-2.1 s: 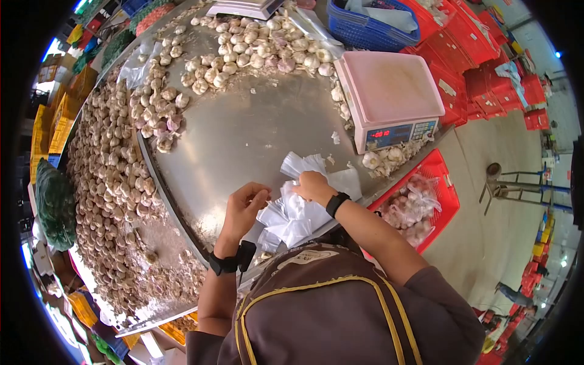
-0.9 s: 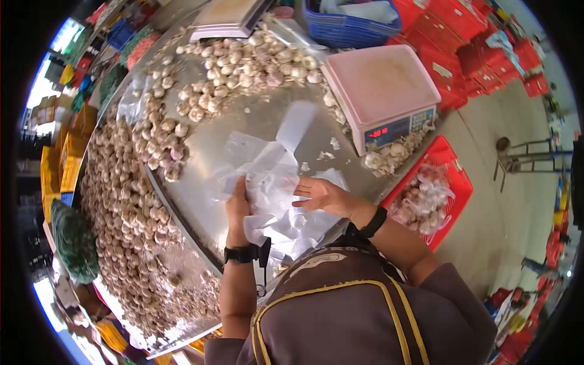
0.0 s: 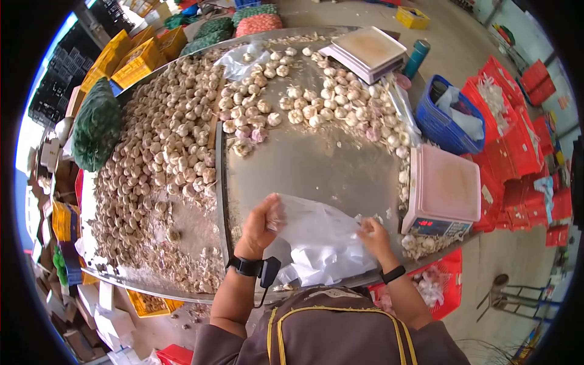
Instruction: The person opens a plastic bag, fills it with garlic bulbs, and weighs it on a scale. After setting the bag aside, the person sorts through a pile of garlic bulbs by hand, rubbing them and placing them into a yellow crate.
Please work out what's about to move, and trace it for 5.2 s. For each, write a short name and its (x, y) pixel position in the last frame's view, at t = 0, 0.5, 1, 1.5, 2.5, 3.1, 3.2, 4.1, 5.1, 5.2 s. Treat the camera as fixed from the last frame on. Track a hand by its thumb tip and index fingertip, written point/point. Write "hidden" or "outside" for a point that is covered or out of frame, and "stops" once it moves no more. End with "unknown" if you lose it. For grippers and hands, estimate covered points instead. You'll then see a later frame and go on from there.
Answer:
clear plastic bag: (315, 226) (285, 229) (256, 148) (311, 115) (420, 156) (478, 193) (476, 192) (472, 190) (471, 185) (470, 186)
left hand: (274, 200)/(275, 204) (243, 206)/(249, 208) (228, 104)/(231, 111) (304, 90)/(310, 97) (378, 125)/(377, 124) (460, 167)/(458, 157) (460, 170)/(461, 156) (465, 195)/(469, 184) (457, 201)/(462, 182) (455, 195)/(457, 182)
right hand: (357, 230)/(363, 225) (339, 206)/(331, 205) (294, 128)/(287, 128) (349, 101)/(343, 102) (479, 167)/(470, 166) (498, 207)/(495, 205) (491, 207)/(489, 204) stops

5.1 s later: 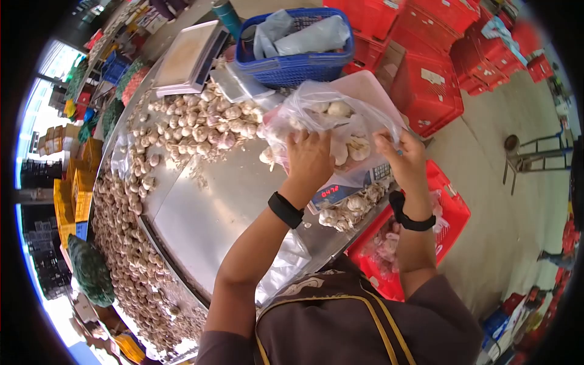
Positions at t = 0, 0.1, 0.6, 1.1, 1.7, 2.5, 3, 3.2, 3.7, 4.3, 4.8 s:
clear plastic bag: (333, 126) (330, 130) (198, 230) (225, 280) (226, 266) (226, 268) (271, 264) (369, 265) hidden hidden hidden
left hand: (335, 156)/(326, 127) (320, 154)/(314, 136) (165, 278)/(172, 255) (216, 283)/(218, 281) (213, 306)/(217, 308) (231, 312)/(221, 310) (209, 294)/(209, 286) (218, 285)/(219, 281) (194, 313)/(192, 306) (151, 316)/(145, 310) (116, 251)/(111, 244)
right hand: (376, 142)/(377, 137) (383, 143)/(382, 139) (264, 180)/(246, 155) (233, 279)/(236, 282) (248, 213)/(243, 213) (247, 217)/(245, 213) (296, 273)/(297, 268) (371, 286)/(378, 283) (274, 279)/(270, 262) (154, 276)/(151, 261) (123, 251)/(119, 233)

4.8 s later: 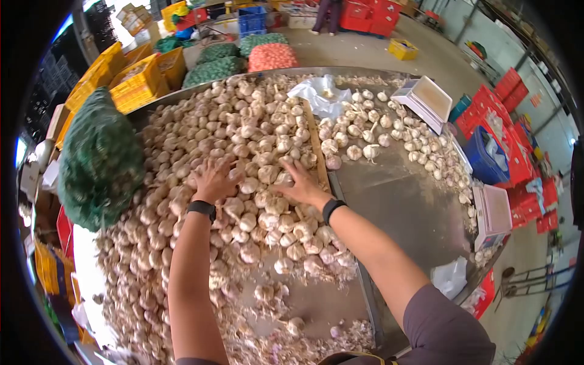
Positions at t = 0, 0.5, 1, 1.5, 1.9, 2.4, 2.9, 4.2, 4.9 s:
white garlic bulb: hidden hidden (334, 297) (317, 308) (339, 323) (356, 331) (411, 239) hidden hidden
pinkish garlic bulb: hidden hidden hidden (308, 289) (321, 312) (332, 326) hidden hidden hidden
white garlic bulb: hidden hidden (255, 320) (252, 352) (261, 317) (314, 340) hidden hidden hidden
small brownish garlic bulb: hidden hidden hidden hidden hidden hidden (272, 333) outside hidden
garlic bulb with stem: hidden hidden hidden hidden hidden hidden (342, 301) (315, 324) outside
left hand: (244, 175)/(229, 159) (270, 263)/(259, 234) (260, 346)/(255, 334) (257, 348)/(252, 342) (270, 323)/(256, 316) (345, 352)/(336, 337) (276, 335)/(267, 325) outside outside
right hand: (273, 189)/(283, 160) (296, 271)/(292, 240) (332, 301)/(331, 289) (315, 315)/(314, 299) (324, 304)/(310, 308) (339, 315)/(319, 325) (373, 257)/(360, 258) (321, 330)/(309, 314) (330, 337)/(313, 357)

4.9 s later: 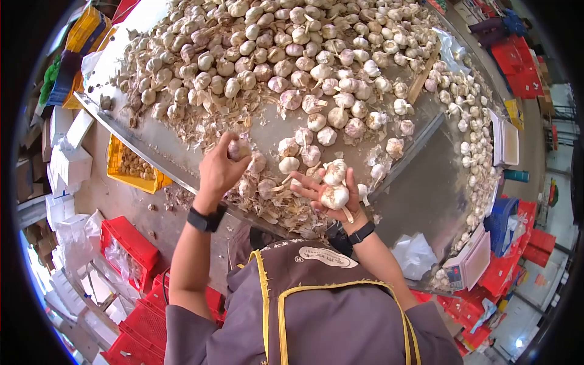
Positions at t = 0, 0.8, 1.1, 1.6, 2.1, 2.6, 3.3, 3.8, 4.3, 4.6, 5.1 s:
garlic bulb with stem: (334, 196) (445, 131) (445, 131) (445, 131) (445, 131) (445, 131) hidden hidden hidden hidden hidden
purplish garlic bulb: (238, 150) (253, 161) (263, 157) hidden hidden hidden hidden hidden hidden hidden hidden
handful of garlic bulbs: hidden hidden (354, 170) (323, 139) (359, 179) (443, 153) hidden hidden hidden hidden hidden
handful of garlic bulbs: hidden hidden hidden hidden hidden (301, 137) (274, 159) (327, 177) (444, 166) hidden hidden
handful of garlic bulbs: hidden hidden hidden hidden hidden hidden hidden hidden (318, 180) (313, 174) (289, 175)
left hand: (248, 162)/(240, 143) (262, 172)/(256, 153) (270, 166)/(267, 152) (284, 181)/(284, 168) (353, 196)/(359, 164) (298, 147)/(308, 125) (265, 135)/(298, 143) (325, 181)/(326, 155) (312, 190)/(323, 166) (309, 184)/(321, 167) (282, 147)/(311, 149)
right hand: (353, 165)/(321, 170) (415, 144)/(409, 140) (348, 173)/(352, 163) (319, 149)/(325, 126) (361, 166)/(340, 159) (384, 162)/(381, 152) (306, 161)/(316, 144) (349, 158)/(320, 164) (452, 180)/(434, 161) (364, 206)/(356, 193) (329, 200)/(317, 189)

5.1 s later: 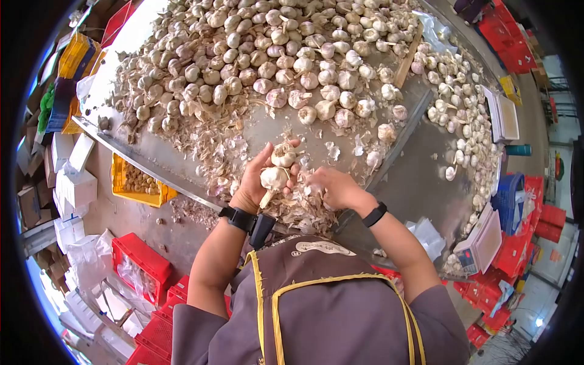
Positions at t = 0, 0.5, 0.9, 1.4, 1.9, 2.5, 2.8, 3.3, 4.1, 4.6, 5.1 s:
handful of garlic bulbs: (277, 169) (329, 180) (429, 143) hidden hidden hidden hidden hidden hidden hidden hidden
garlic bulb with stem: (326, 109) (326, 109) (326, 109) (326, 109) (320, 110) (352, 131) (347, 138) hidden hidden hidden hidden
pinkish garlic bulb: (345, 118) (345, 118) (345, 118) (340, 116) (345, 131) (353, 152) (349, 157) hidden hidden hidden hidden
beige garlic bulb: (308, 115) (308, 115) (308, 115) (283, 105) (294, 127) (294, 112) (337, 136) hidden hidden hidden hidden
pinkish garlic bulb: hidden hidden hidden hidden (293, 81) (293, 81) (293, 81) (286, 84) (91, 169) hidden hidden
handful of garlic bulbs: hidden hidden hidden hidden hidden hidden hidden hidden (369, 99) (315, 96) (298, 72)
left hand: (267, 143)/(297, 142) (329, 176)/(333, 153) (307, 124)/(305, 108) (289, 110)/(281, 95) (284, 120)/(299, 114) (301, 126)/(297, 106) (345, 143)/(340, 113) (290, 95)/(282, 78) (90, 169)/(92, 166) (267, 95)/(267, 79) (247, 73)/(243, 62)
right hand: (324, 192)/(310, 182) (331, 168)/(310, 175) (440, 142)/(423, 123) (333, 122)/(337, 111) (316, 121)/(325, 100) (366, 126)/(332, 126) (362, 134)/(335, 131) (446, 137)/(428, 113) (368, 85)/(363, 82) (314, 103)/(313, 89) (307, 77)/(302, 62)

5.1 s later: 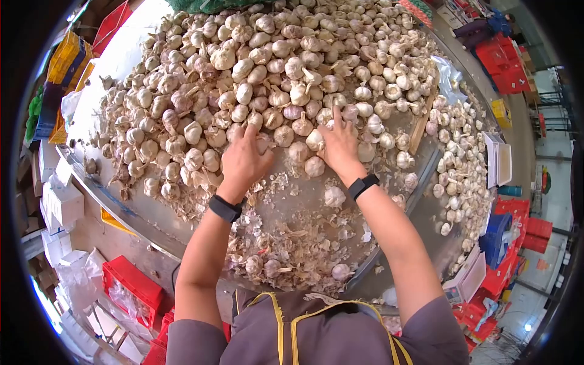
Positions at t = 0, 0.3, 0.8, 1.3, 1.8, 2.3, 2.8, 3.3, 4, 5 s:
handful of garlic bulbs: (317, 140) (330, 143) (368, 210) hidden hidden hidden hidden hidden hidden hidden
white garlic bulb: hidden hidden (369, 153) (369, 153) (367, 152) (348, 143) (313, 174) hidden hidden hidden
handful of garlic bulbs: hidden hidden hidden hidden (286, 152) (314, 137) (274, 176) (377, 209) hidden hidden
handful of garlic bulbs: hidden hidden hidden hidden hidden hidden hidden hidden (297, 105) (251, 136)
small garlic bulb: hidden hidden hidden hidden hidden hidden hidden hidden (335, 122) (294, 138)
left hand: (265, 150)/(260, 133) (263, 143)/(264, 139) (368, 234)/(382, 204) (310, 164)/(306, 139) (294, 156)/(292, 148) (322, 147)/(320, 131) (262, 151)/(291, 156) (386, 232)/(401, 202) (305, 129)/(304, 108) (248, 126)/(251, 116)
right hand: (326, 147)/(322, 128) (319, 158)/(333, 137) (379, 206)/(357, 192) (441, 192)/(433, 179) (377, 149)/(369, 143) (343, 152)/(349, 135) (313, 187)/(316, 166) (413, 206)/(394, 192) (334, 129)/(339, 114) (290, 148)/(298, 135)

